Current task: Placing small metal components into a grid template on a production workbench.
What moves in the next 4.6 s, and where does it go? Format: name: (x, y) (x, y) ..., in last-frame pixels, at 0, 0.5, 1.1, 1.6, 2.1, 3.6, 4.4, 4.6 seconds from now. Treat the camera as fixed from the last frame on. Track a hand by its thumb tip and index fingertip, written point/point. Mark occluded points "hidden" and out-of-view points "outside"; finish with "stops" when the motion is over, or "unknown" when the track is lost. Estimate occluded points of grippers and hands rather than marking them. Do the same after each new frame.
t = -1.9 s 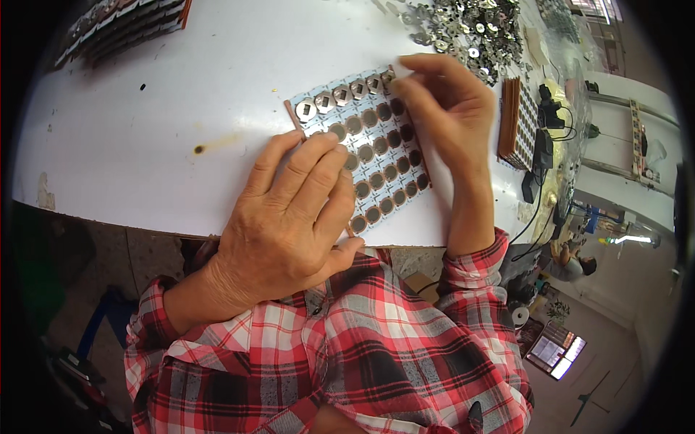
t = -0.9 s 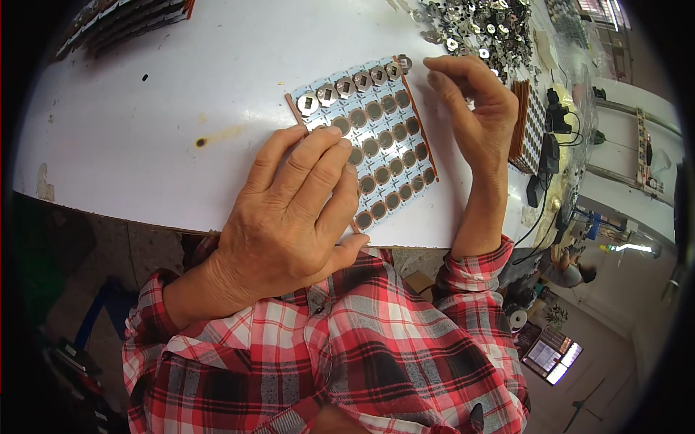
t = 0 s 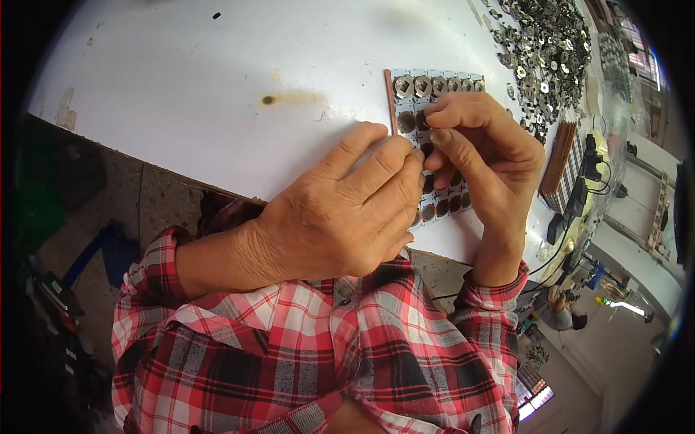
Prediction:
small round metal component: (429, 128) (409, 134) (415, 128) (409, 123) (403, 123) (410, 120) stops
right hand: (439, 132)/(433, 115) (425, 131)/(423, 119) (427, 130)/(426, 115) (424, 126)/(422, 113) (418, 128)/(410, 112) (446, 106)/(444, 93) (442, 113)/(446, 100) (443, 114)/(445, 106)

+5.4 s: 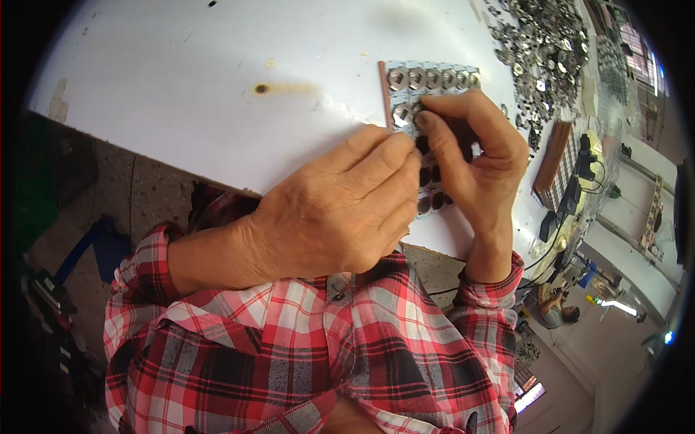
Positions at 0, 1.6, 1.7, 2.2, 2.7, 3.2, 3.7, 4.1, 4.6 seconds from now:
light blue grid template with orange edges: (431, 139) (427, 135) (426, 136) (425, 136) (429, 140) (430, 139) (428, 138) (456, 108) (459, 114)
small round metal component: (419, 111) (446, 80) stops
small round metal component: hidden (505, 119) (496, 130) (425, 189) (440, 113) (445, 102) (435, 108) (459, 83) (459, 83)
left hand: (379, 224)/(399, 183) (376, 221)/(399, 172) (378, 218)/(398, 173) (396, 201)/(426, 171) (386, 209)/(407, 166) (387, 222)/(404, 167) (391, 218)/(402, 164) (398, 180)/(424, 136) (505, 376)/(553, 348)
right hand: (427, 117)/(428, 101) (503, 124)/(503, 112) (500, 127)/(499, 123) (419, 194)/(419, 170) (451, 114)/(446, 103) (446, 113)/(443, 104) (436, 111)/(437, 101) (526, 93)/(526, 99) (497, 73)/(511, 75)

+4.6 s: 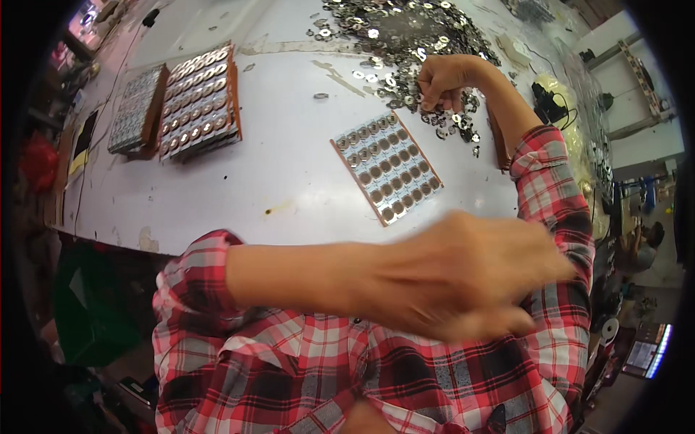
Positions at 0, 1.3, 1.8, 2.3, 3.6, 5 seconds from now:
small round metal component: hidden hidden (388, 104) (389, 127) (388, 143) (388, 143)
left hand: (512, 318)/(541, 269) (469, 39)/(472, 27) (379, 101)/(380, 113) (385, 137)/(391, 133) (371, 190)/(375, 134) (375, 217)/(372, 131)
right hand: (424, 108)/(434, 100) (332, 93)/(321, 78) (393, 108)/(395, 93) (397, 131)/(394, 95) (403, 143)/(395, 138) (412, 110)/(405, 102)

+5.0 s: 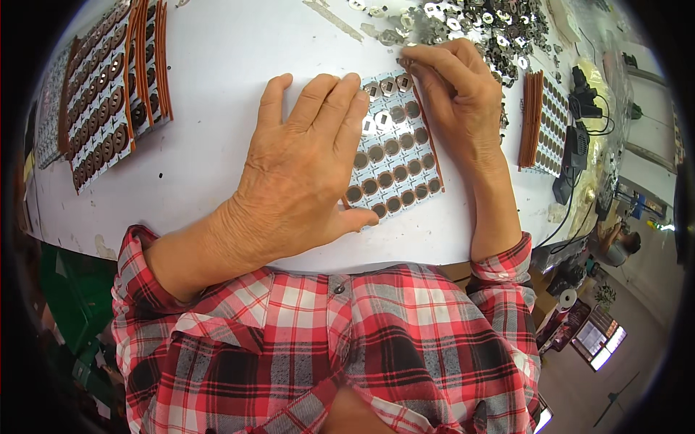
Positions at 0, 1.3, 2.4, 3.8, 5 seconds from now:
small round metal component: (405, 62) (413, 100) (391, 156) (403, 110) hidden
left hand: (353, 209)/(362, 98) (350, 160)/(381, 149) (378, 167)/(385, 155) (378, 183)/(384, 174) (375, 146)/(386, 105)
right hand: (425, 66)/(419, 53) (416, 100)/(410, 88) (405, 164)/(388, 117) (409, 114)/(408, 104) (403, 145)/(393, 128)

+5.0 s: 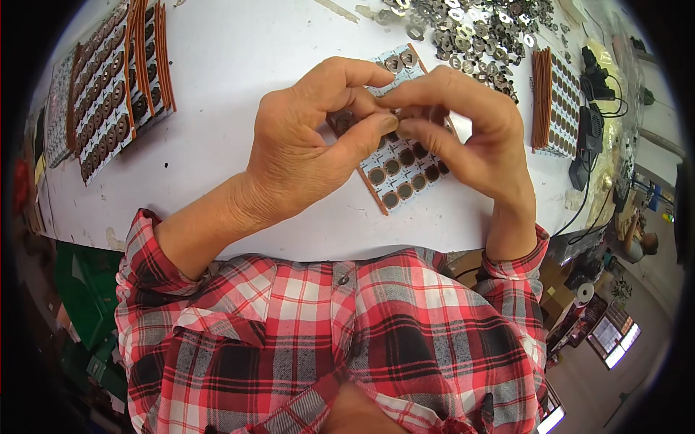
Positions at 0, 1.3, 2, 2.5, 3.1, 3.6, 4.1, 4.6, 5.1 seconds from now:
light blue grid template with orange edges: (389, 132) (391, 132) (375, 102) (352, 99) (356, 104) (358, 104) (370, 98) stops
small round metal component: (395, 115) (424, 88) (393, 51) stops
small round metal component: hidden hidden (452, 37) (346, 106) (322, 121) stops
left hand: (379, 126)/(387, 83) (381, 203)/(410, 125) (353, 153)/(377, 84) (320, 76)/(353, 59) (310, 83)/(349, 63) (307, 96)/(356, 67) (299, 96)/(354, 69) (295, 96)/(359, 70) (296, 95)/(360, 68)
right hand: (409, 124)/(396, 105) (430, 88)/(427, 80) (454, 43)/(453, 27) (363, 110)/(358, 89) (346, 120)/(345, 110) (351, 118)/(342, 113) (416, 63)/(411, 46) (459, 48)/(462, 43) (444, 52)/(447, 41)

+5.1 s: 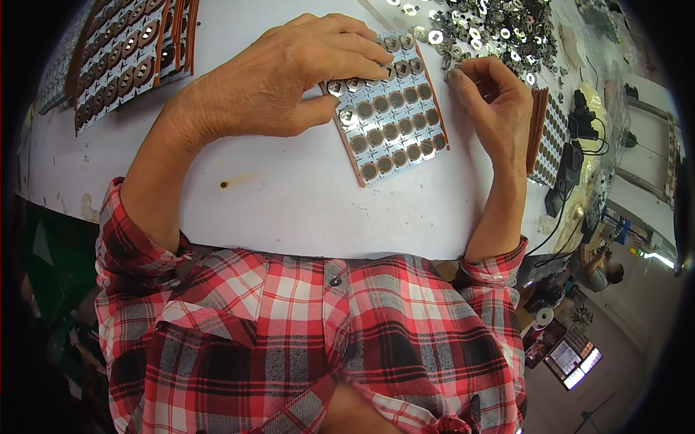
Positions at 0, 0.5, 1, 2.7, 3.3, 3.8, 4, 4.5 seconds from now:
small round metal component: (450, 75) (421, 90) (361, 111) stops
small round metal component: hidden hidden hidden hidden (444, 60) (438, 61) (440, 74) (392, 107)
left hand: (316, 87)/(384, 75) (330, 77)/(391, 66) (331, 77)/(388, 69) (337, 95)/(393, 65) (327, 96)/(384, 74) (338, 86)/(392, 70) (338, 86)/(387, 64) (335, 92)/(384, 67)
right hand: (454, 76)/(458, 67) (433, 88)/(418, 62) (395, 115)/(374, 106) (383, 113)/(381, 67) (455, 71)/(452, 59) (446, 72)/(445, 55) (443, 79)/(442, 67) (400, 110)/(390, 92)

